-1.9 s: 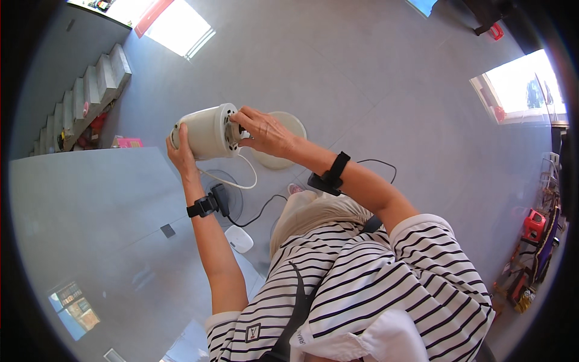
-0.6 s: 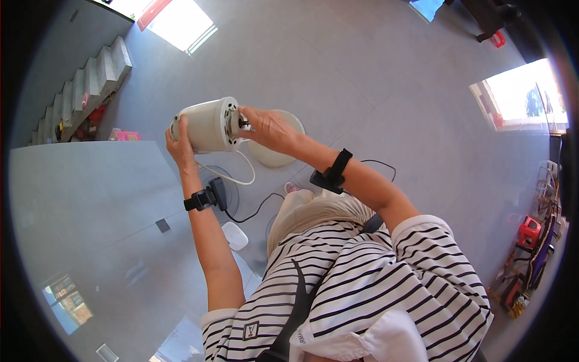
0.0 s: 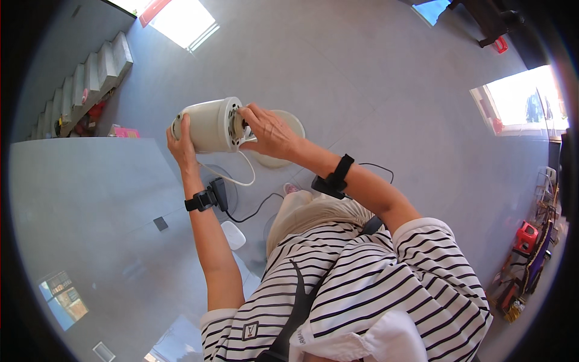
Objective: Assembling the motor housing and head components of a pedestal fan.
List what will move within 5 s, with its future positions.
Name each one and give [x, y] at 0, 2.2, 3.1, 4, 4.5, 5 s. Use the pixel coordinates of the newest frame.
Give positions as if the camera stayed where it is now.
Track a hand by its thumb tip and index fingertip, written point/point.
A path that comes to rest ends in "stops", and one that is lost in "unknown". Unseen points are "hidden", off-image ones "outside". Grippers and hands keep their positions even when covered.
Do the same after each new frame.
right hand: [242, 131]/[245, 114] [241, 140]/[241, 114] [239, 121]/[254, 124] [242, 114]/[252, 141] [243, 136]/[251, 116] [240, 129]/[256, 122]

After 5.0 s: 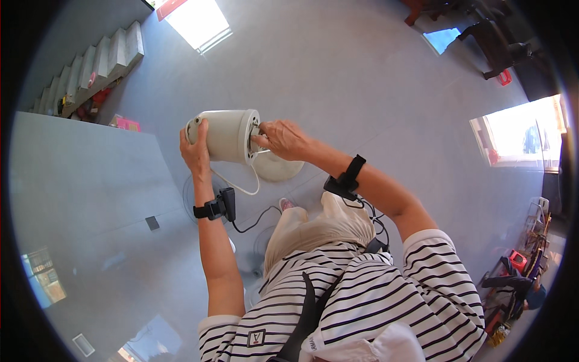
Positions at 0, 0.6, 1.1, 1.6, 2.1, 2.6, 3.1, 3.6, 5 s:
cream pedestal fan body: [226, 136] [225, 135] [225, 136] [225, 135] [224, 135] [226, 134] [226, 134] [227, 135] [239, 130]
left hand: [202, 122]/[199, 123] [202, 120]/[198, 123] [201, 120]/[197, 123] [201, 121]/[198, 123] [200, 122]/[196, 123] [202, 120]/[198, 123] [203, 120]/[197, 122] [205, 121]/[197, 123] [219, 119]/[209, 118]
right hand: [253, 142]/[269, 136] [254, 151]/[264, 128] [253, 145]/[269, 135] [256, 127]/[264, 152] [258, 134]/[261, 137] [257, 129]/[263, 139] [257, 151]/[264, 127] [260, 149]/[268, 129] [265, 146]/[281, 132]

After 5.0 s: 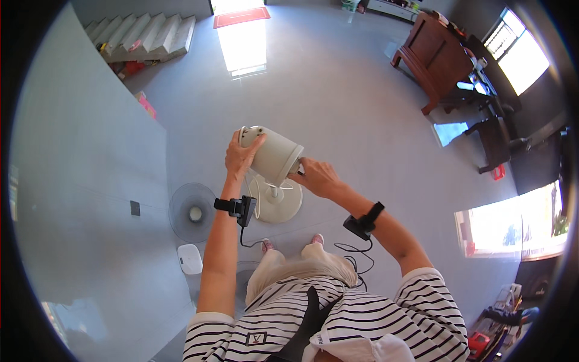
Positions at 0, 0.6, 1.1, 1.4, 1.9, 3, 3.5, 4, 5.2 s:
cream pedestal fan body: [274, 155] [281, 157] [287, 153] [292, 154] [308, 161] [358, 191] [357, 191] [365, 196] [363, 208]
white power cord with plug: [257, 208] [220, 207] [231, 226] [242, 223] [235, 232] [232, 237] [234, 237] [263, 225] [312, 208]
left hand: [264, 137]/[249, 133] [204, 209]/[217, 207] [220, 225]/[233, 233] [237, 222]/[248, 231] [229, 233]/[240, 239] [225, 236]/[236, 243] [227, 236]/[238, 244] [261, 225]/[269, 229] [324, 198]/[310, 197]
right hand: [292, 176]/[307, 170] [264, 151]/[276, 118] [274, 120]/[288, 120] [280, 118]/[294, 119] [300, 127]/[308, 129] [368, 159]/[365, 163] [367, 162]/[364, 166] [378, 169]/[374, 171] [375, 200]/[383, 191]

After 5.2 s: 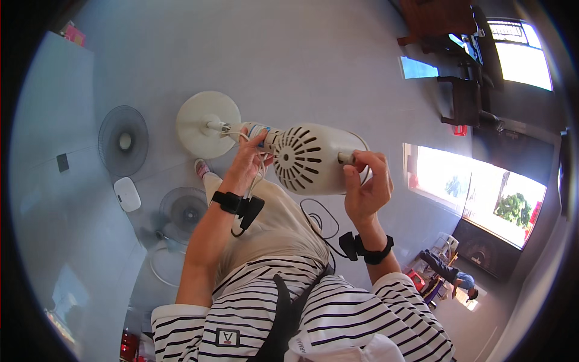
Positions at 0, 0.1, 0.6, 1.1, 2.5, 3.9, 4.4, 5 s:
cream pedestal fan body: [317, 159] [318, 159] [315, 162] [334, 164] [336, 169] [182, 124] [178, 144] [178, 144]
white power cord with plug: [248, 140] [249, 140] [247, 140] [255, 141] [178, 167] [143, 155] [182, 194] [251, 242]
left hand: [263, 131]/[245, 124] [265, 130]/[246, 124] [266, 131]/[247, 125] [275, 137]/[250, 133] [172, 171]/[177, 175] [138, 161]/[143, 167] [183, 200]/[188, 203] [262, 249]/[264, 247]
right hand: [340, 166]/[355, 155] [343, 165]/[356, 155] [329, 173]/[345, 159] [320, 200]/[360, 143] [328, 203]/[359, 158] [164, 162]/[155, 99] [328, 147]/[331, 130] [280, 174]/[267, 159]

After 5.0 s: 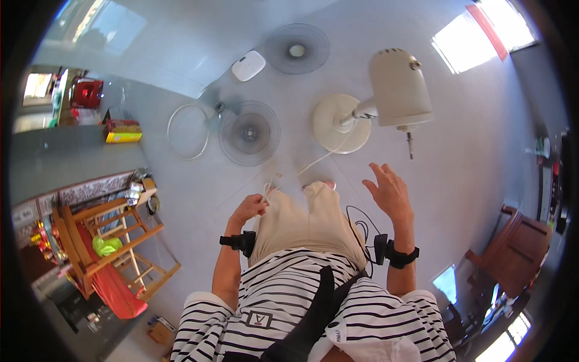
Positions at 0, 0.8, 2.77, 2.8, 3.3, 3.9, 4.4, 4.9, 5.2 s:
white power cord with plug: [269, 190] [298, 191] [316, 189] stops
left hand: [265, 203]/[266, 205] [245, 217]/[248, 202] [170, 171]/[175, 170] [164, 167]/[170, 166] [70, 240]/[72, 246] [60, 245]/[64, 251] [83, 227]/[86, 233] [177, 169]/[177, 162] [195, 208]/[197, 209]
right hand: [366, 184]/[374, 169] [273, 207]/[277, 202] [271, 218]/[275, 210] [263, 222]/[269, 213] [224, 244]/[227, 246] [241, 263]/[245, 257] [260, 275]/[263, 271] [313, 224]/[314, 224] [311, 212]/[310, 212]

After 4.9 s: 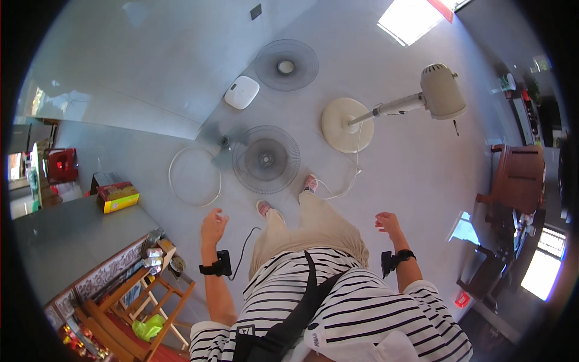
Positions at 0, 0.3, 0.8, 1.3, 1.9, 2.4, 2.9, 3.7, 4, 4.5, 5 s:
wire fan grille with open hub: [266, 159] [266, 159] [266, 159] [270, 163] [267, 157] [310, 146] [299, 87] [286, 65] stops
left hand: [227, 218]/[222, 211] [250, 252]/[250, 252] [284, 255]/[273, 251] [307, 259]/[284, 258] [303, 253]/[279, 251] [290, 224]/[269, 221] [272, 201]/[260, 200] [273, 205]/[261, 203] [279, 216]/[265, 212] [271, 234]/[259, 234] [244, 236]/[240, 234]
right hand: [376, 218]/[375, 218] [370, 209]/[368, 210] [348, 193]/[349, 195] [302, 176]/[308, 170] [293, 171]/[295, 176] [326, 160]/[328, 167] [312, 94]/[312, 99] [329, 174]/[328, 177] [343, 170]/[342, 171] [349, 185]/[348, 187] [293, 170]/[293, 170]

